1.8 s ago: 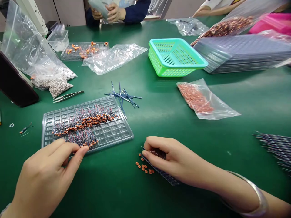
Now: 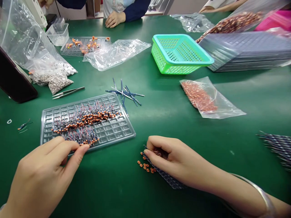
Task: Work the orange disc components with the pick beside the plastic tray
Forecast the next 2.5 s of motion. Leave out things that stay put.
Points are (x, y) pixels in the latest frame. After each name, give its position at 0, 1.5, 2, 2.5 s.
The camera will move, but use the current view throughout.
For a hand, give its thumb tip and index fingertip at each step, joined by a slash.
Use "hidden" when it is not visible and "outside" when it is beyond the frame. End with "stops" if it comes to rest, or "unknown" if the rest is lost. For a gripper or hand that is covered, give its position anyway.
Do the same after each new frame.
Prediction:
dark circuit board strip with wired components: (165, 175) (152, 202) (172, 179) (167, 163)
left hand: (82, 151)/(79, 149) (132, 195)/(136, 198) (81, 164)/(83, 170) (74, 150)/(70, 156)
right hand: (146, 150)/(161, 160) (141, 184)/(153, 202) (154, 154)/(159, 167) (153, 142)/(159, 150)

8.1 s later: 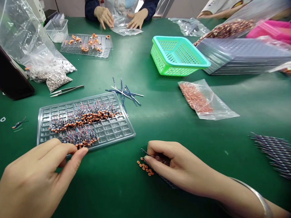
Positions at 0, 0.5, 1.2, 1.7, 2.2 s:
dark circuit board strip with wired components: (161, 162) (160, 164) (164, 180) (172, 208) (170, 162)
right hand: (146, 156)/(162, 166) (147, 157)/(161, 168) (148, 176)/(165, 192) (148, 192)/(151, 187) (153, 148)/(157, 154)

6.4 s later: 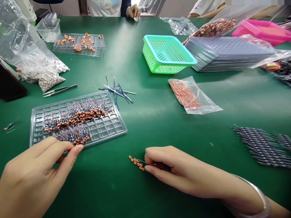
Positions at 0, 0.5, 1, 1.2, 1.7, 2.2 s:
dark circuit board strip with wired components: (160, 167) (158, 175) (159, 182) (159, 185) (161, 174) (162, 164)
right hand: (146, 165)/(161, 175) (148, 168)/(161, 184) (150, 171)/(155, 188) (146, 181)/(157, 194) unknown

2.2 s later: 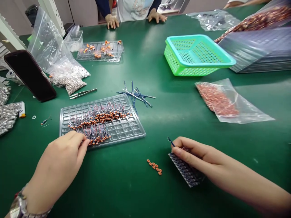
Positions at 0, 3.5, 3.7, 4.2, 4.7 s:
dark circuit board strip with wired components: (186, 170) (186, 168) (184, 166) (182, 168) (180, 167)
left hand: (87, 141)/(84, 144) (80, 141)/(80, 147) (86, 141)/(83, 147) (92, 142)/(88, 142) (95, 146)/(92, 142)
right hand: (172, 148)/(178, 160) (171, 149)/(182, 161) (172, 148)/(179, 159) (166, 157)/(175, 170) (164, 158)/(173, 172)

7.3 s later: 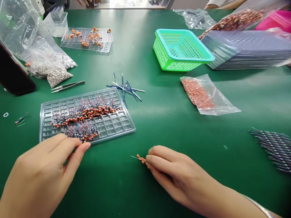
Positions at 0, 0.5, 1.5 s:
dark circuit board strip with wired components: (162, 173) (159, 183) (170, 155)
left hand: (85, 151)/(82, 148) (141, 193)/(143, 191) (68, 142)/(63, 148)
right hand: (149, 162)/(157, 178) (151, 181)/(159, 195) (166, 138)/(163, 147)

